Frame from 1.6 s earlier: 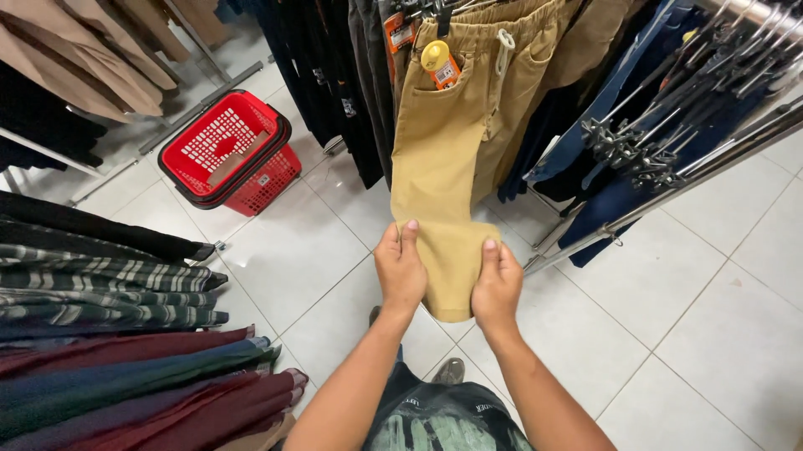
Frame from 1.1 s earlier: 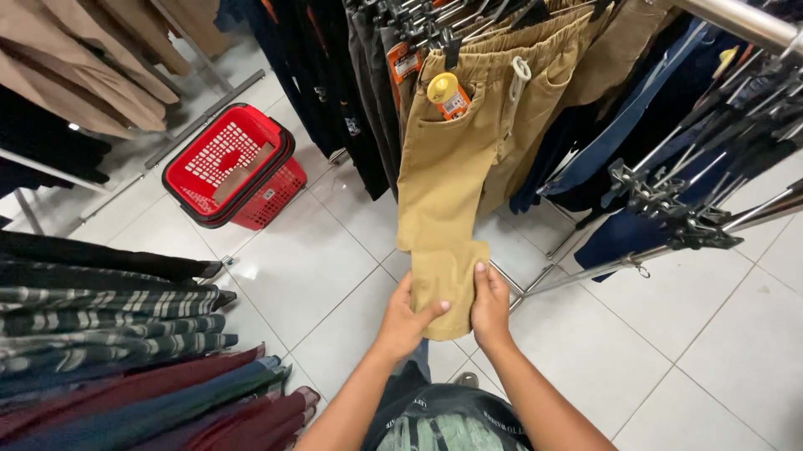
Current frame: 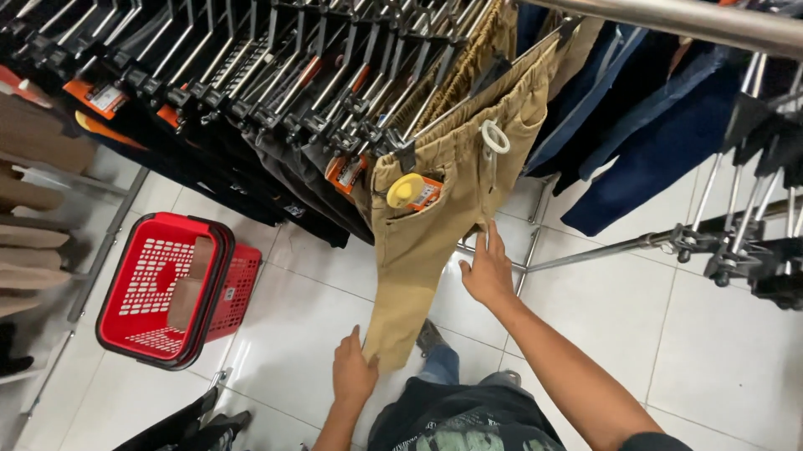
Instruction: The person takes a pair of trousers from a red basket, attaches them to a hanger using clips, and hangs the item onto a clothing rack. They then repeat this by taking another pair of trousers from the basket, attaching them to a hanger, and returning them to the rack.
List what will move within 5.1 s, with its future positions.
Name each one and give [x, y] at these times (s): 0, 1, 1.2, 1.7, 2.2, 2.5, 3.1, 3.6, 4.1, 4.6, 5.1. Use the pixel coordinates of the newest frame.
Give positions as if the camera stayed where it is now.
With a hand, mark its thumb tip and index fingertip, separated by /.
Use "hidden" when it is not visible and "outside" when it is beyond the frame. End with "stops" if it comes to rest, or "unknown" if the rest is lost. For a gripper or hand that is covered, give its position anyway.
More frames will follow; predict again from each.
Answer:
khaki trousers with white drawstring: [439, 213] [507, 236] [502, 235] [496, 229] [500, 255] [496, 244] [498, 272] [501, 262] [501, 261] [510, 251] [509, 245]
left hand: [375, 356]/[356, 325] [516, 340]/[508, 310] [480, 298]/[489, 291] [472, 281]/[482, 285] [485, 341]/[479, 299] [476, 320]/[482, 323] [463, 320]/[484, 297] [488, 329]/[492, 347] [479, 333]/[492, 305] [481, 324]/[491, 345] [486, 314]/[508, 313]
right hand: [462, 261]/[481, 232] [595, 284]/[580, 267] [585, 285]/[574, 286] [608, 282]/[586, 301] [561, 345]/[552, 333] [583, 333]/[561, 345] [609, 362]/[564, 348] [607, 351]/[581, 368] [548, 378]/[547, 362] [598, 354]/[571, 371] [531, 388]/[560, 330]

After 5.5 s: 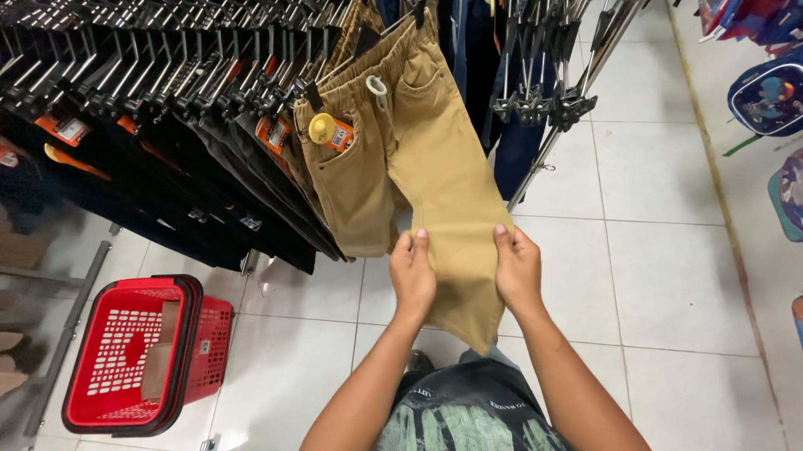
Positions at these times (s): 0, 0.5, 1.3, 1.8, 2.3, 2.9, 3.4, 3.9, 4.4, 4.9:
khaki trousers with white drawstring: [404, 157] [406, 148] [405, 146] [398, 143] [400, 140] [383, 164] stops
left hand: [418, 236]/[427, 248] [413, 202]/[426, 207] [434, 206]/[441, 228] [426, 237]/[432, 244] [439, 216]/[437, 226] [408, 408]/[406, 409] [428, 379]/[430, 373] [342, 434]/[352, 426] [247, 440]/[255, 435] [201, 391]/[210, 397]
right hand: [504, 226]/[492, 238] [493, 206]/[487, 203] [504, 202]/[494, 224] [491, 221]/[487, 222] [481, 216]/[491, 223] [497, 283]/[492, 274] [470, 330]/[471, 325] [383, 319]/[387, 317] [299, 317]/[302, 319] [184, 304]/[197, 301]

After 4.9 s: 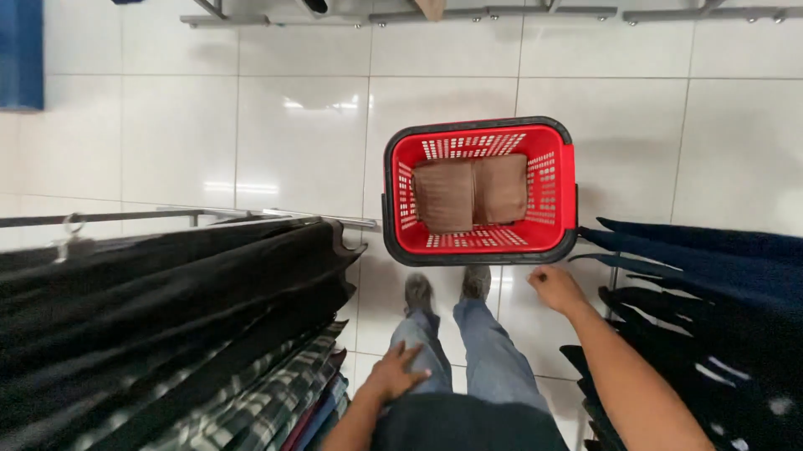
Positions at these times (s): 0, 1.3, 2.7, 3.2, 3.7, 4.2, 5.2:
beige elastic-waist trousers: hidden [437, 207] outside outside outside outside outside
left hand: [430, 371]/[421, 342] [436, 345]/[436, 341] outside outside outside outside [219, 391]/[268, 336]
right hand: [531, 276]/[532, 279] [449, 211]/[448, 203] outside/[673, 434] outside outside outside outside

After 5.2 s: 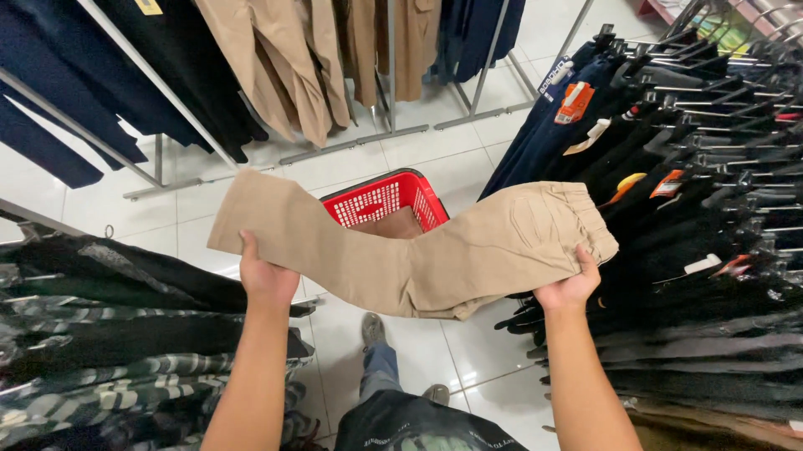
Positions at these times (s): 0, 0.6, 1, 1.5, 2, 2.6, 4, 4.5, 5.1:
beige elastic-waist trousers: [420, 261] [441, 265] [424, 267] [449, 257] [459, 246] [430, 262] [435, 273] [427, 268] [420, 294]
left hand: [240, 228]/[262, 213] [305, 287]/[277, 287] [396, 267]/[370, 208] [445, 257]/[438, 245] [470, 278]/[454, 221] [383, 230]/[377, 198] [387, 259]/[378, 241] [351, 248]/[344, 242] [351, 310]/[353, 303]
right hand: [580, 243]/[564, 219] [508, 248]/[499, 227] [449, 273]/[434, 256] [490, 242]/[525, 198] [476, 262]/[465, 222] [537, 233]/[519, 221] [522, 239]/[533, 230] [517, 243]/[526, 241] [495, 281]/[493, 275]

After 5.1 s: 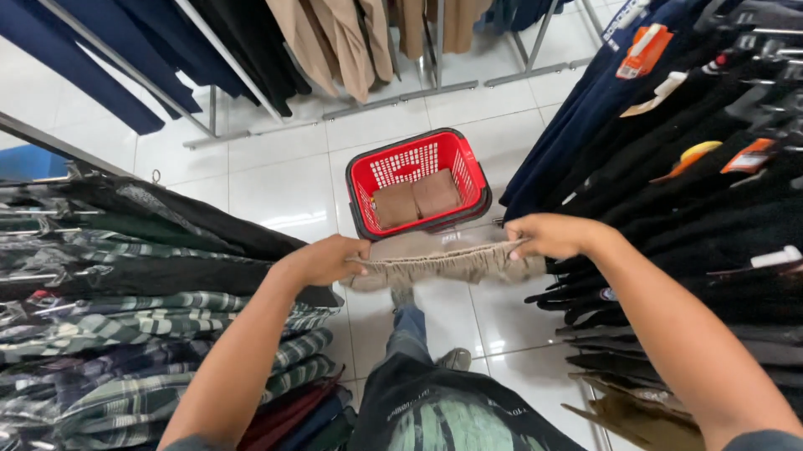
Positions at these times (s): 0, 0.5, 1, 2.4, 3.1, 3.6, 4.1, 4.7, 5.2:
beige elastic-waist trousers: [439, 261] [427, 241] [409, 167] [418, 181] stops
left hand: [362, 271]/[366, 264] [364, 244]/[366, 240] [362, 201]/[368, 193] [415, 255]/[418, 256] [499, 290]/[512, 284] outside outside outside outside
right hand: [515, 255]/[515, 249] [488, 218]/[486, 209] [456, 167]/[461, 166] [457, 232]/[466, 220] unknown

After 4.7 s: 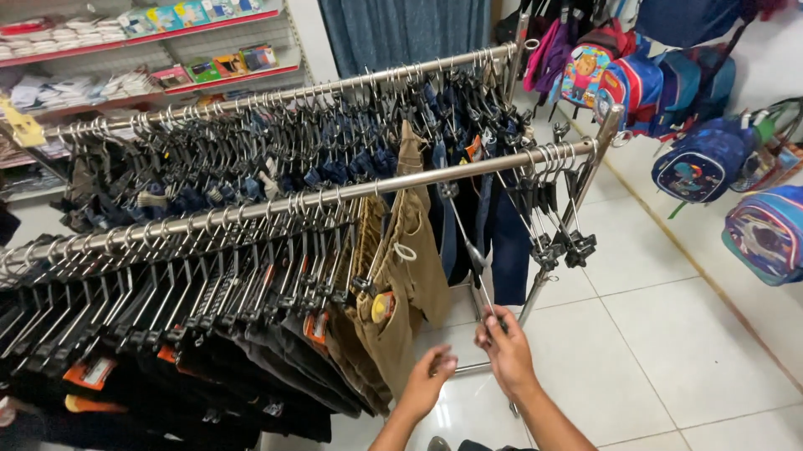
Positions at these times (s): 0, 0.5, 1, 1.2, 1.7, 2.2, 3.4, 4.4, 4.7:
black and metal clip hanger: [477, 263] [467, 382] outside outside outside outside outside outside outside
left hand: [453, 366]/[449, 349] [471, 385]/[469, 375] outside outside outside outside outside outside outside
right hand: [489, 320]/[486, 313] [533, 387]/[538, 336] [579, 428]/[540, 399] outside/[522, 437] outside outside outside outside outside

